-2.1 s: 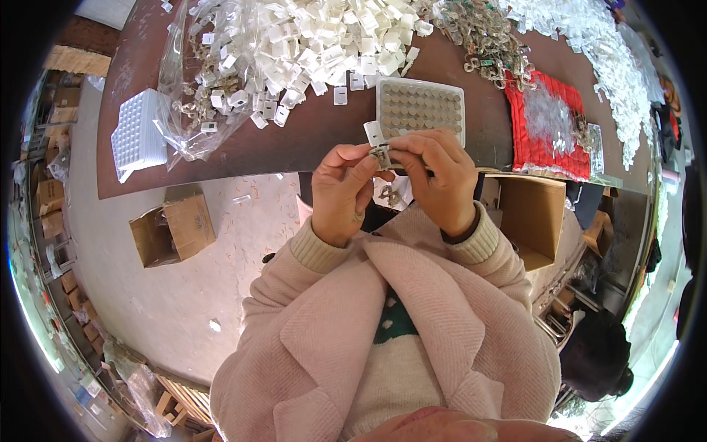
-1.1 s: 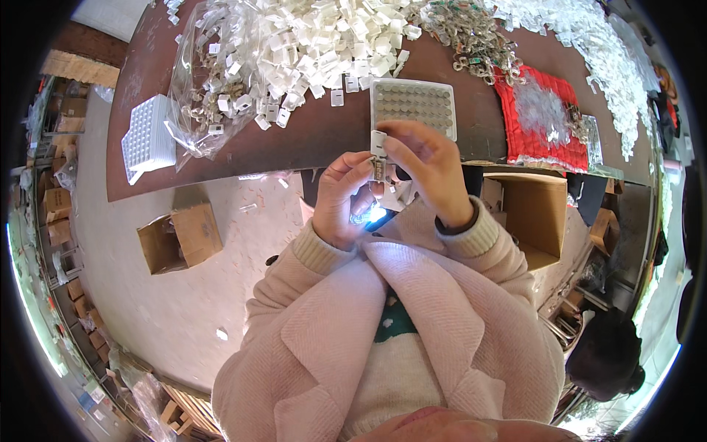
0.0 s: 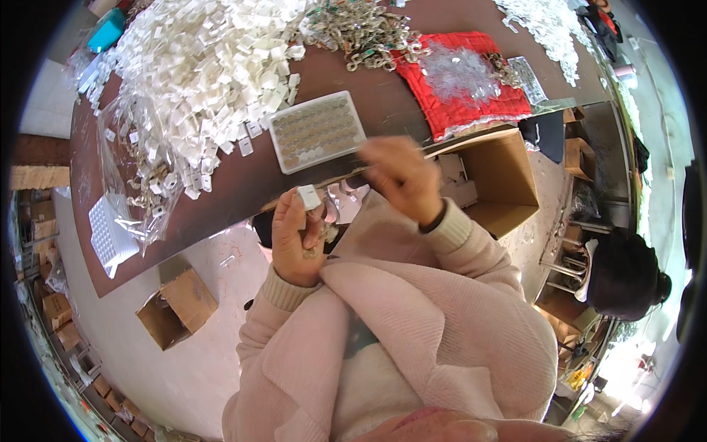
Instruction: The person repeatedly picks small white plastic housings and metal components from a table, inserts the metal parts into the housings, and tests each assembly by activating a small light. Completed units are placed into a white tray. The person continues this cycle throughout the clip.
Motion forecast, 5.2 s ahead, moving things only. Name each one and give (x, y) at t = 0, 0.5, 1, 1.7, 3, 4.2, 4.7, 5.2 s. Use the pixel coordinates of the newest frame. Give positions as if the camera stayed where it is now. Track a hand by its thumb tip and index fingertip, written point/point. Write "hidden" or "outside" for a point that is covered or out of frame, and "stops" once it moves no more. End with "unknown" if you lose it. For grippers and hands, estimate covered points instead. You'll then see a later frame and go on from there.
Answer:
white plastic battery housing: hidden hidden hidden hidden (287, 187) (297, 184) (284, 192) (269, 188)
coiled LED wire with circuit board: (310, 241) (316, 235) (336, 233) (320, 233) hidden hidden hidden hidden
coiled LED wire with circuit board: hidden hidden hidden hidden (410, 38) (382, 101) (305, 194) (295, 197)
left hand: (294, 196)/(305, 188) (296, 190)/(310, 182) (306, 197)/(310, 186) (309, 201)/(309, 192) (285, 194)/(295, 183) (296, 193)/(305, 175) (301, 202)/(285, 178) (286, 207)/(265, 202)
right hand: (377, 168)/(368, 150) (449, 106)/(450, 99) (340, 196)/(320, 182) (332, 192)/(329, 189) (398, 39)/(410, 28) (386, 109)/(381, 97) (315, 190)/(305, 182) (304, 204)/(290, 188)

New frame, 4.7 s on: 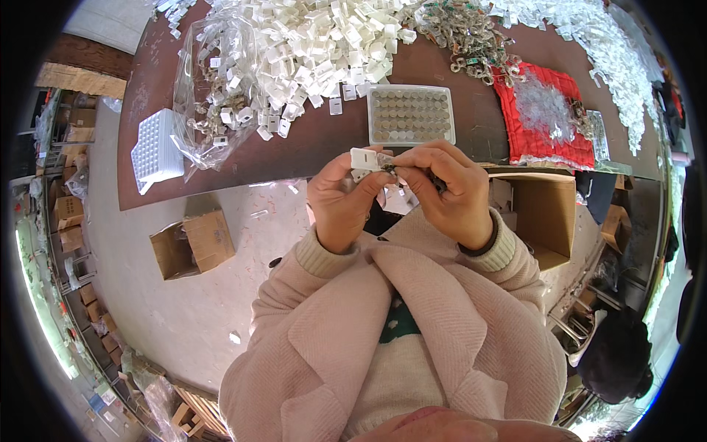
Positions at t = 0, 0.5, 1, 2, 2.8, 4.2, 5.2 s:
white plastic battery housing: (370, 161) (358, 152) (358, 152) (368, 157) (381, 153) (371, 156) (360, 169)
coiled LED wire with circuit board: (394, 169) (381, 170) (380, 177) (391, 194) (395, 196) (378, 204) (368, 220)
left hand: (384, 176)/(376, 148) (368, 176)/(350, 165) (363, 172)/(346, 165) (356, 170)/(357, 165) (373, 168)/(373, 158) (360, 171)/(359, 165) (348, 161)/(362, 157)
right hand: (404, 169)/(400, 158) (388, 179)/(381, 159) (386, 172)/(389, 152) (432, 139)/(427, 128) (402, 174)/(392, 157) (388, 173)/(384, 149) (383, 191)/(373, 171)

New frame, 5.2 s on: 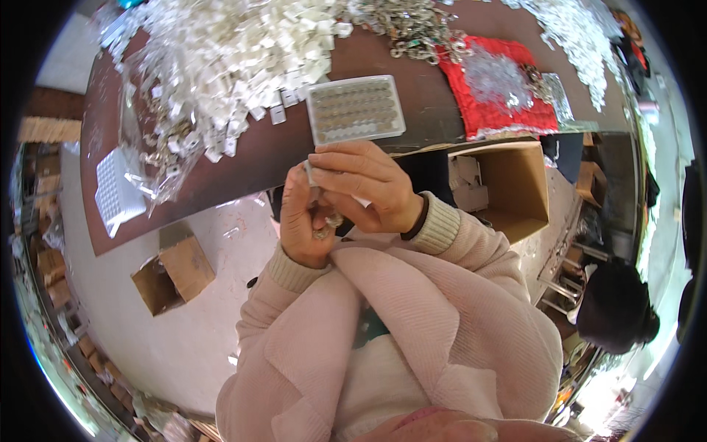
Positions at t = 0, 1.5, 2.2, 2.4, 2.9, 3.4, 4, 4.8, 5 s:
white plastic battery housing: (309, 175) (335, 174) (347, 180) (344, 189) (349, 182) (337, 182) (185, 105) hidden hidden
coiled LED wire with circuit board: (327, 224) (353, 206) (354, 210) (346, 221) (347, 217) (348, 208) (182, 120) hidden hidden
coiled LED wire with circuit board: hidden hidden hidden hidden hidden (411, 41) (436, 21) (361, 156) (356, 165)
left hand: (296, 169)/(311, 162) (317, 169)/(330, 166) (331, 179)/(338, 168) (339, 186)/(338, 176) (341, 185)/(338, 173) (330, 178)/(337, 166) (197, 108)/(187, 90) (341, 165)/(347, 152) (341, 170)/(347, 162)
right hand: (336, 193)/(319, 175) (480, 119)/(480, 113) (370, 186)/(344, 158) (373, 194)/(341, 167) (367, 180)/(363, 175) (401, 41)/(411, 31) (432, 32)/(429, 17) (374, 163)/(370, 144) (366, 171)/(362, 153)

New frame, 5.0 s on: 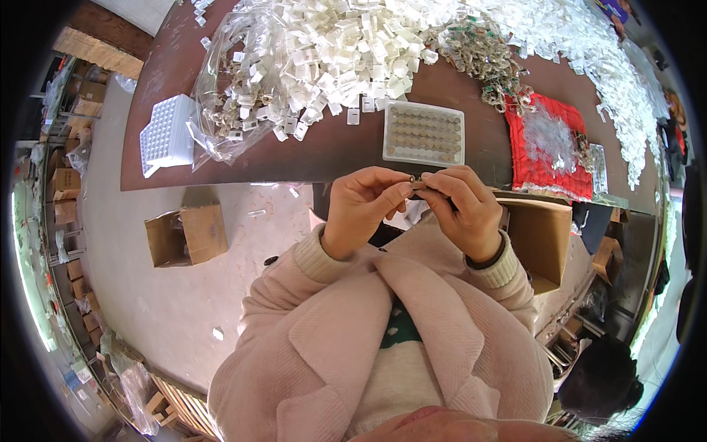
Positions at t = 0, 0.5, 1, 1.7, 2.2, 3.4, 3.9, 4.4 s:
white plastic battery housing: hidden hidden (325, 86) (382, 162) (380, 170) (375, 154) (380, 153) (374, 155)
coiled LED wire with circuit board: (418, 183) (425, 174) (425, 170) (402, 178) (396, 181) (381, 170) (387, 192) (389, 193)
left hand: (403, 184)/(410, 179) (362, 97)/(359, 80) (325, 92)/(326, 84) (386, 179)/(374, 144) (385, 185)/(377, 170) (374, 175)/(367, 161) (374, 173)/(374, 153) (376, 174)/(366, 156)
right hand: (424, 192)/(428, 175) (432, 179)/(434, 168) (432, 177)/(431, 167) (412, 180)/(411, 168) (407, 181)/(404, 171) (395, 183)/(391, 168) (396, 185)/(391, 170) (397, 183)/(391, 163)

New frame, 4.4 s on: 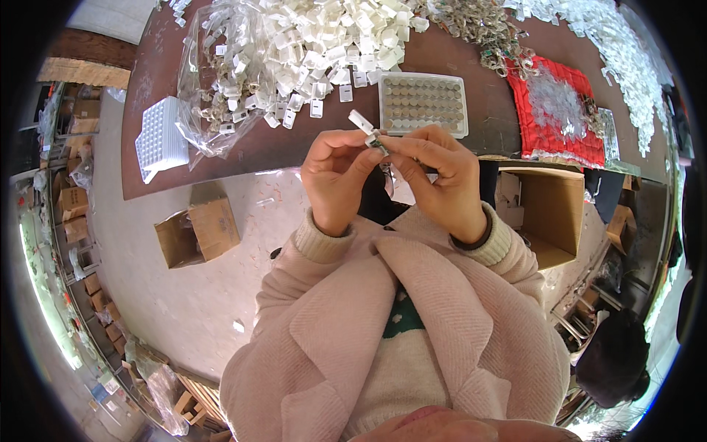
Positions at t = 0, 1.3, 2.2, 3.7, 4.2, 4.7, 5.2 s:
white plastic battery housing: (369, 131) (361, 134) (385, 145) (370, 141) (371, 139) (369, 138) (383, 151)
coiled LED wire with circuit board: (389, 170) (393, 175) (393, 182) (379, 183) (384, 185) (384, 190) (386, 197)
left hand: (373, 151)/(361, 133) (362, 155)/(351, 145) (373, 158)/(374, 147) (358, 154)/(361, 146) (360, 152)/(363, 144) (361, 156)/(361, 148) (365, 161)/(369, 152)
right hand: (397, 159)/(387, 138) (386, 156)/(391, 133) (454, 129)/(451, 118) (404, 134)/(396, 119) (389, 145)/(385, 139) (384, 174)/(378, 149) (391, 143)/(382, 130)

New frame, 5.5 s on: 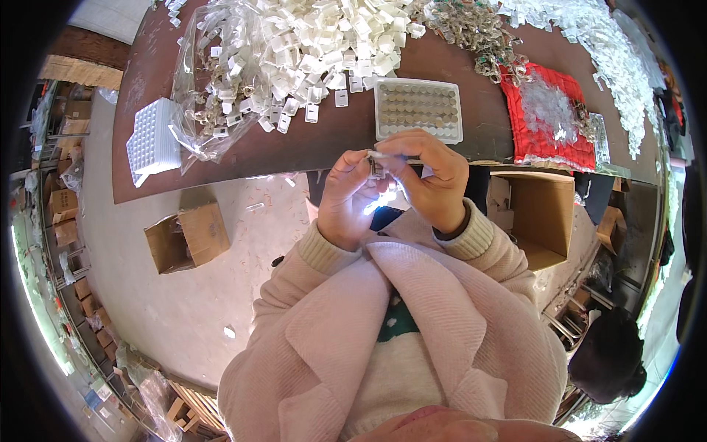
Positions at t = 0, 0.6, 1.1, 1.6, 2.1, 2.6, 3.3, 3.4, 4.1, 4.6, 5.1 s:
white plastic battery housing: (376, 162) (362, 159) (381, 164) (399, 169) (404, 176) (405, 179) (381, 170) (384, 171) (390, 168) (369, 171) (361, 166)
coiled LED wire with circuit board: (382, 199) (368, 193) (386, 190) (398, 194) (394, 197) (386, 205) (379, 194) (383, 197) (380, 198) (378, 198) (367, 200)
coiled LED wire with circuit board: hidden hidden hidden hidden hidden hidden (509, 67) (518, 70) (434, 150) (401, 161) (393, 166)
left hand: (355, 163)/(362, 153) (345, 162)/(371, 152) (362, 157)/(375, 155) (383, 165)/(391, 154) (390, 173)/(393, 161) (398, 179)/(395, 167) (379, 160)/(391, 158) (383, 161)/(395, 160) (410, 178)/(407, 156) (384, 165)/(385, 155) (371, 159)/(373, 154)
right hand: (384, 160)/(384, 145) (380, 178)/(375, 164) (527, 139)/(529, 131) (510, 140)/(507, 132) (422, 187)/(408, 161) (421, 180)/(421, 175) (512, 66)/(516, 54) (525, 69)/(528, 62) (447, 163)/(441, 145) (412, 177)/(401, 145) (408, 169)/(399, 149)

